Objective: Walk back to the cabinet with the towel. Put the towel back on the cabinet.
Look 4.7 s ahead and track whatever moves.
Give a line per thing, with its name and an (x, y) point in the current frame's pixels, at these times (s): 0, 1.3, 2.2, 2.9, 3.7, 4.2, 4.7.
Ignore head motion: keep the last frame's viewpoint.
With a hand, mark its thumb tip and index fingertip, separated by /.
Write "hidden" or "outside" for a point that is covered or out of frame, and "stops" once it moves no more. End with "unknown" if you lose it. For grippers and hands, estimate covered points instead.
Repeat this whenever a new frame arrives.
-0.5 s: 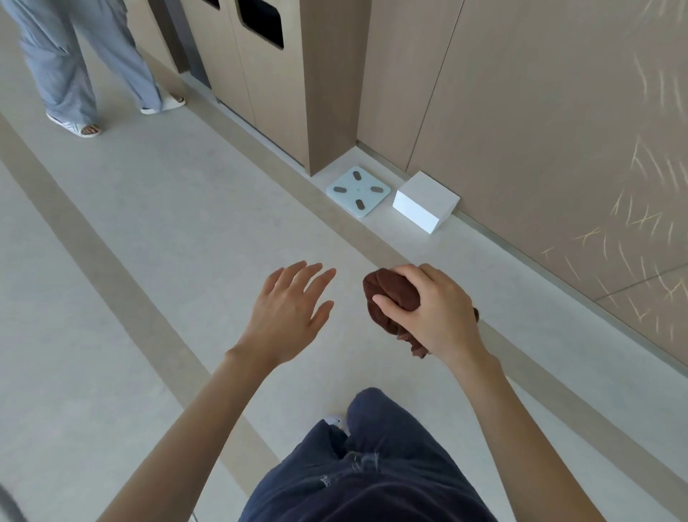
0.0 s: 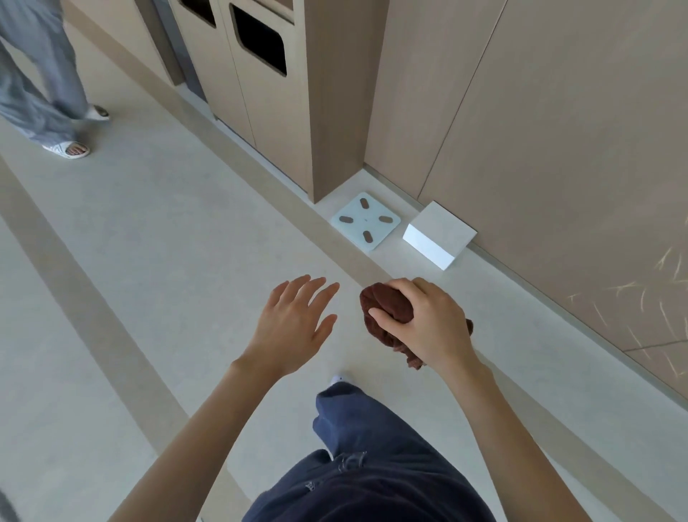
brown towel: (393, 319) (207, 98) (225, 6) outside outside outside outside
left hand: (332, 314)/(334, 282) (171, 92)/(181, 81) (213, 0)/outside outside outside outside outside
right hand: (372, 309)/(388, 289) (190, 88)/(212, 87) outside/(231, 0) outside outside outside outside

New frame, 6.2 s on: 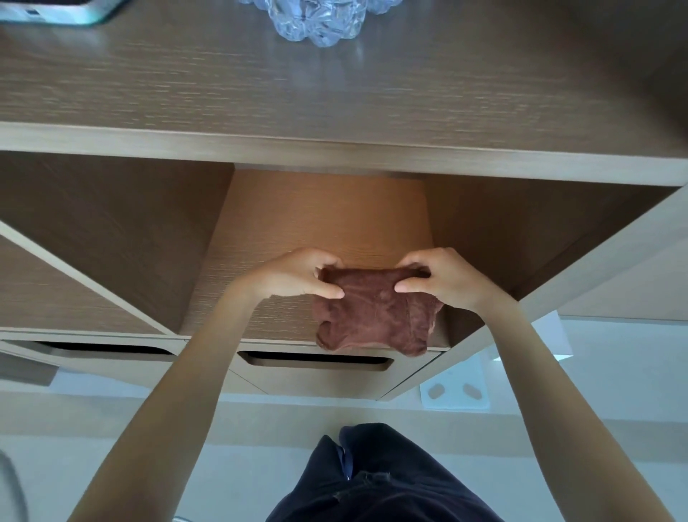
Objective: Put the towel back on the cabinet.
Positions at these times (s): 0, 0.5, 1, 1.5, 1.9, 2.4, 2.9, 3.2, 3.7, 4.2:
brown towel: (375, 310) (369, 310) (371, 309) (386, 257) (386, 246) (389, 207) stops
left hand: (345, 294)/(350, 286) (337, 277)/(341, 246) (358, 327)/(354, 293) (374, 270)/(370, 244) (372, 292)/(374, 266) (380, 238)/(381, 219) (377, 240)/(378, 218) (368, 259)/(368, 237) (362, 315)/(359, 286) (370, 240)/(370, 207)
right hand: (393, 287)/(388, 275) (408, 275)/(394, 263) (391, 322)/(394, 294) (394, 281)/(402, 257) (393, 292)/(396, 267) (395, 238)/(397, 222) (395, 234)/(400, 219) (405, 255)/(408, 223) (402, 317)/(405, 283) (406, 262)/(416, 232)

